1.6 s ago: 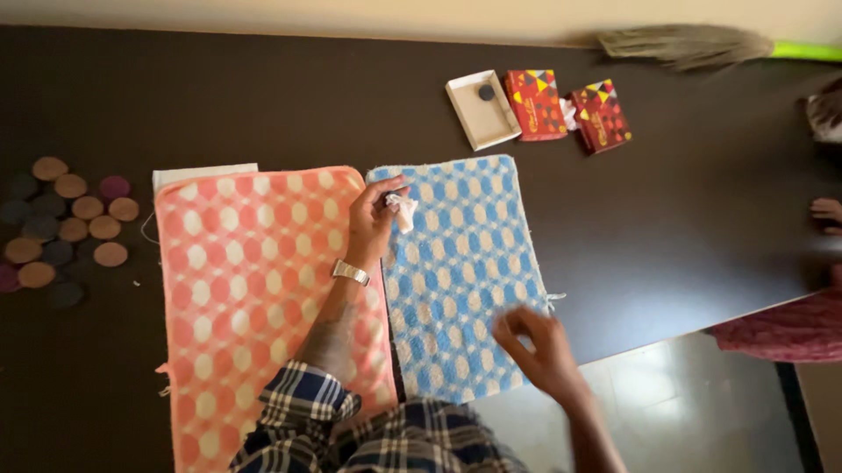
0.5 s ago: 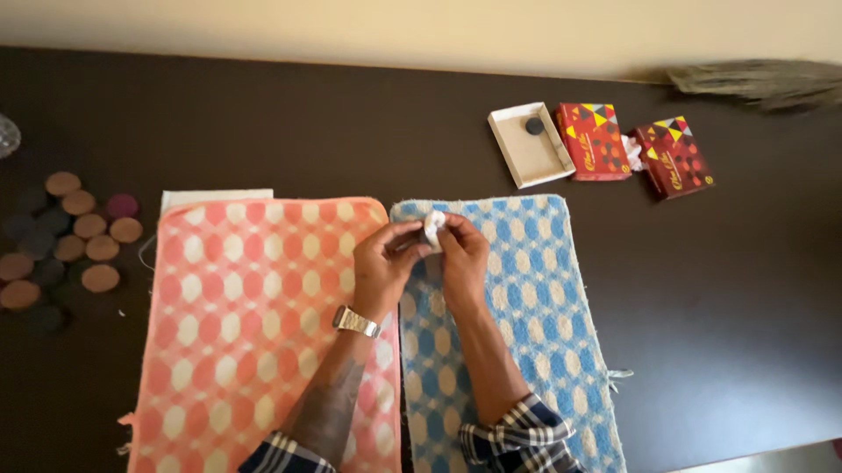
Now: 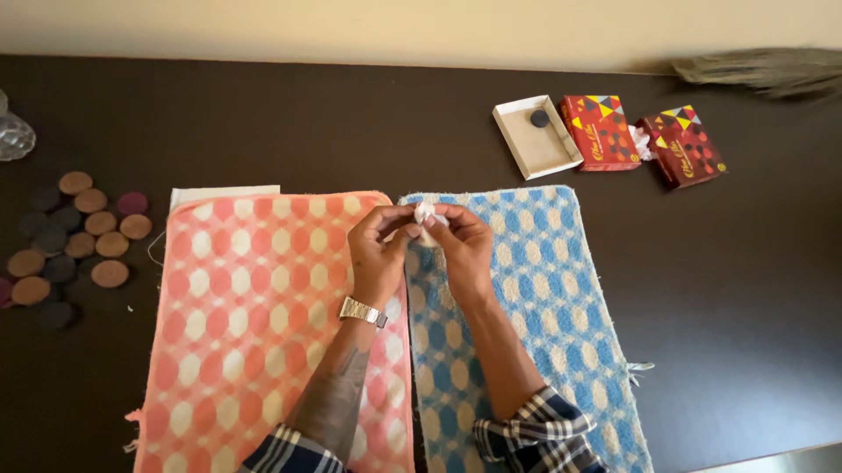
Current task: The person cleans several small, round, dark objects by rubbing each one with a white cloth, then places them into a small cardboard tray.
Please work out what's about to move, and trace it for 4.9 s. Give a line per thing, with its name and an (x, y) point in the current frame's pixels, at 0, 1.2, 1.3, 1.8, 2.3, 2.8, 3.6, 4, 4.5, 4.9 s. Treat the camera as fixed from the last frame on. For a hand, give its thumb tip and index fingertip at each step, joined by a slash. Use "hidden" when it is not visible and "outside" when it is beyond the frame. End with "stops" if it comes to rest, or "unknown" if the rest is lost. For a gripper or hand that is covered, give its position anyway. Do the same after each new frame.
small white cloth: (426, 218) (414, 204) (414, 202) (422, 200) (419, 201) (427, 206) (428, 204) (411, 206) (398, 201) (404, 201)
black carrom coin: (412, 225) (404, 208) (402, 207) (407, 211) (405, 212) (400, 212) (395, 205) (400, 206) (389, 210) (392, 212)
left hand: (415, 222)/(412, 210) (406, 214)/(404, 199) (406, 213)/(404, 200) (407, 217)/(404, 205) (404, 218)/(403, 206) (406, 220)/(403, 204) (403, 215)/(396, 198) (401, 216)/(396, 199) stops
right hand: (428, 216)/(427, 207) (416, 208)/(412, 203) (417, 206)/(413, 201) (420, 208)/(417, 205) (417, 206)/(411, 205) (439, 203)/(427, 196) (429, 208)/(431, 200) (415, 220)/(416, 204) (412, 214)/(405, 199) (408, 214)/(404, 204)

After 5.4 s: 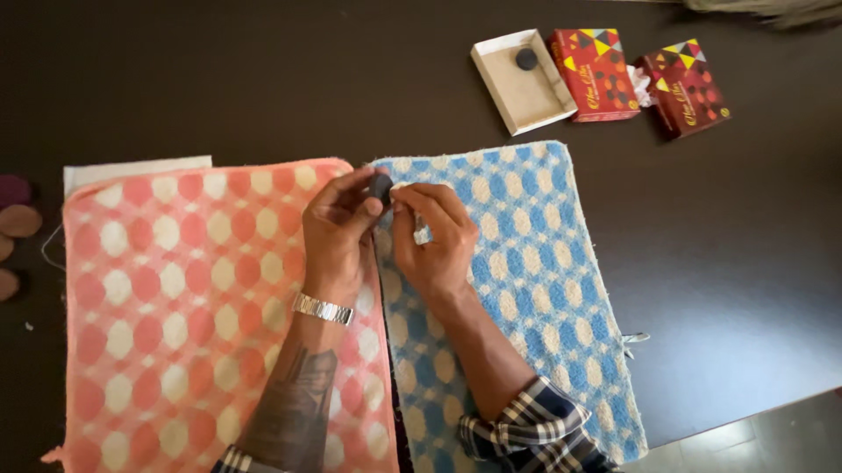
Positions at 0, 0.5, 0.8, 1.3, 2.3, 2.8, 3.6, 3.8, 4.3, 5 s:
small white cloth: (405, 200) (402, 195) (412, 188) (491, 182) (463, 174) (475, 187) (471, 69) outside (521, 162) (440, 215)
black carrom coin: (380, 188) (383, 182) (384, 183) (389, 171) (378, 174) (383, 199) (386, 213) (380, 220) (374, 198) (416, 200)
left hand: (381, 199)/(373, 169) (379, 193)/(370, 163) (383, 190)/(378, 164) (372, 170)/(386, 151) (389, 184)/(373, 152) (392, 210)/(372, 175) (387, 225)/(382, 193) (381, 227)/(373, 198) (385, 204)/(369, 177) (402, 218)/(416, 187)
right hand: (403, 197)/(397, 187) (400, 197)/(396, 189) (413, 188)/(416, 175) (476, 169)/(484, 155) (473, 183)/(479, 173) (480, 198)/(479, 193) (478, 52)/(484, 26) (550, 6)/outside (508, 166)/(519, 150) (433, 205)/(430, 196)

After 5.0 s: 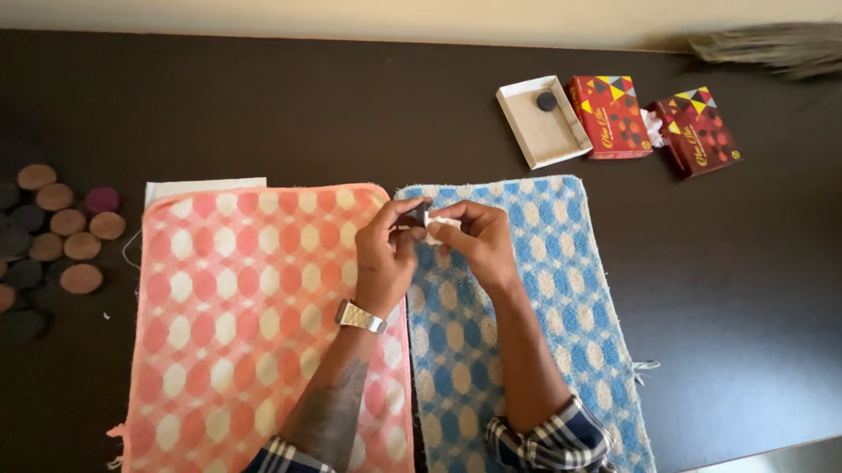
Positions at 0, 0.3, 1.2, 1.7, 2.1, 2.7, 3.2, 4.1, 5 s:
small white cloth: (441, 229) (434, 223) (441, 212) (530, 194) (499, 185) (508, 176) (426, 222) (500, 187) (420, 225)
black carrom coin: (420, 214) (412, 221) (404, 215) (401, 210) (400, 214) (392, 218) (413, 224) (398, 217) (409, 223)
left hand: (407, 230)/(421, 203) (418, 230)/(423, 205) (407, 219)/(411, 202) (401, 214)/(408, 199) (399, 216)/(411, 201) (381, 210)/(404, 220) (418, 233)/(415, 210) (404, 224)/(397, 199) (416, 225)/(418, 201)
right hand: (435, 220)/(432, 212) (433, 219)/(431, 214) (450, 205)/(444, 200) (522, 196)/(527, 189) (506, 191)/(505, 180) (487, 189)/(490, 181) (425, 226)/(422, 215) (507, 192)/(513, 177) (427, 228)/(421, 219)

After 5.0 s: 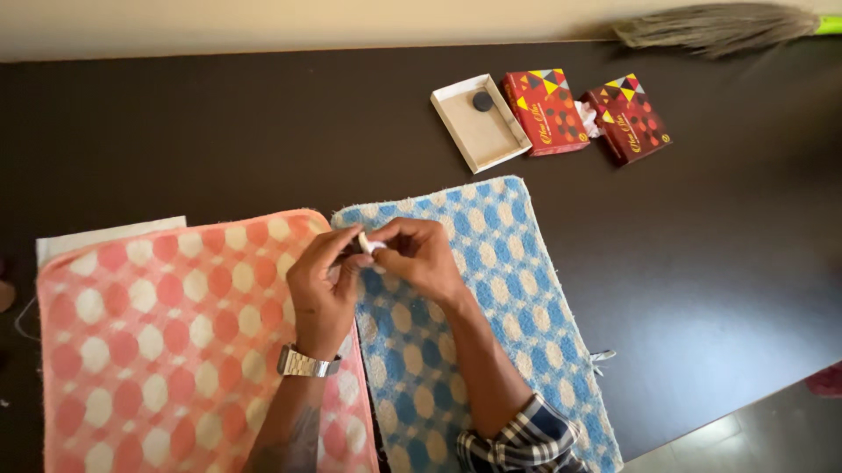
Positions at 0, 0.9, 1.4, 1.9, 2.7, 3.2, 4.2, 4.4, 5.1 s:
small white cloth: (370, 244) (358, 255) (363, 241) (361, 264) (359, 242) (364, 235) (369, 232) (361, 249) (365, 243)
black carrom coin: (355, 247) (344, 240) (355, 239) (344, 233) (338, 235) stops
left hand: (363, 248)/(362, 223) (349, 244)/(347, 224) (357, 248)/(349, 225) (348, 242)/(337, 220) (345, 241)/(331, 223) (341, 243)/(339, 219) (344, 248)/(332, 225) (346, 248)/(334, 225) (350, 249)/(340, 224)
right hand: (377, 247)/(371, 238) (365, 251)/(362, 245) (368, 248)/(365, 241) (363, 250)/(361, 248) (361, 244)/(355, 231) (363, 238)/(361, 222) (376, 233)/(367, 223) (370, 244)/(362, 237) (359, 250)/(356, 234)

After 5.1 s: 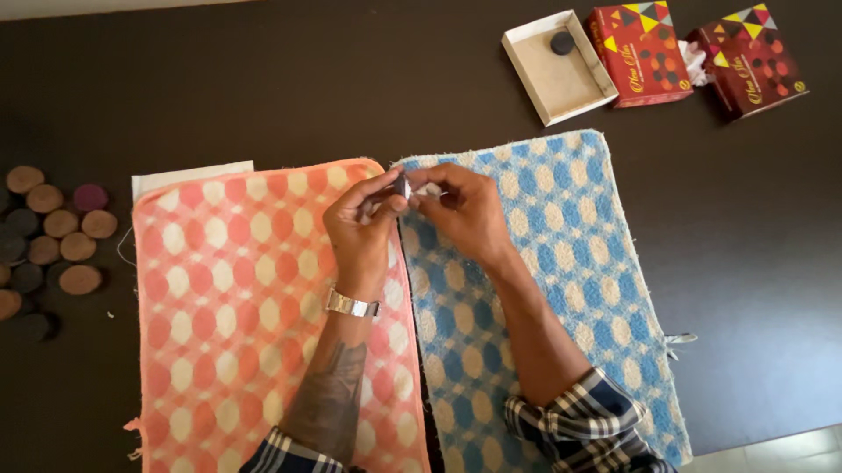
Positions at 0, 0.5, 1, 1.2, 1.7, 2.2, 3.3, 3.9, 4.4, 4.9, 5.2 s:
small white cloth: (421, 191) (409, 198) (421, 192) (414, 195) (419, 191) (417, 194) (423, 199) (417, 215) (416, 218) (414, 210) (421, 179)
right hand: (415, 198)/(412, 181) (415, 198)/(410, 188) (418, 190)/(415, 182) (413, 193)/(411, 184) (418, 188)/(414, 183) (414, 188)/(407, 174) (417, 184)/(412, 181) (409, 195)/(407, 196) (408, 199)/(406, 199) (408, 193)/(406, 190) (423, 174)/(418, 166)

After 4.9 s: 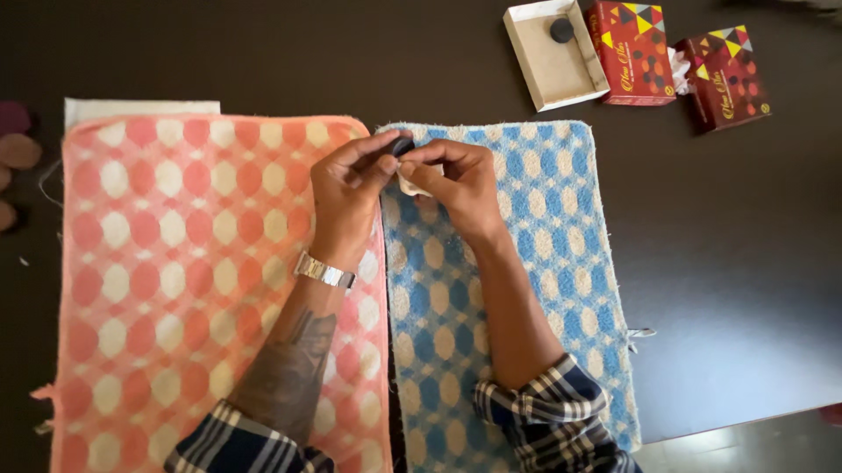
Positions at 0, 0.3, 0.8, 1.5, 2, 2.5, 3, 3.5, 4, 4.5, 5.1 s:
small white cloth: (414, 181) (425, 151) (411, 140) (408, 144) (420, 158) (423, 154) (407, 147) (410, 142) (395, 138) (402, 148) (395, 142)
black carrom coin: (400, 147) (409, 155) (400, 148) (399, 153) (406, 154) (407, 150) (397, 151) (397, 142) (385, 154) (397, 149) (384, 160)
left hand: (395, 158)/(397, 136) (405, 159)/(407, 140) (406, 163)/(398, 139) (400, 156)/(398, 153) (399, 155)/(394, 149) (404, 158)/(399, 147) (392, 154)/(392, 139) (392, 151)/(389, 135) (388, 155)/(390, 139) (393, 154)/(390, 144) (389, 155)/(387, 150)
right hand: (412, 163)/(409, 160) (428, 146)/(423, 137) (424, 151)/(418, 142) (420, 153)/(416, 140) (429, 138)/(417, 137) (429, 137)/(416, 137) (416, 149)/(411, 136) (422, 147)/(415, 135) (408, 150)/(403, 134) (415, 149)/(407, 138) (408, 161)/(394, 140)

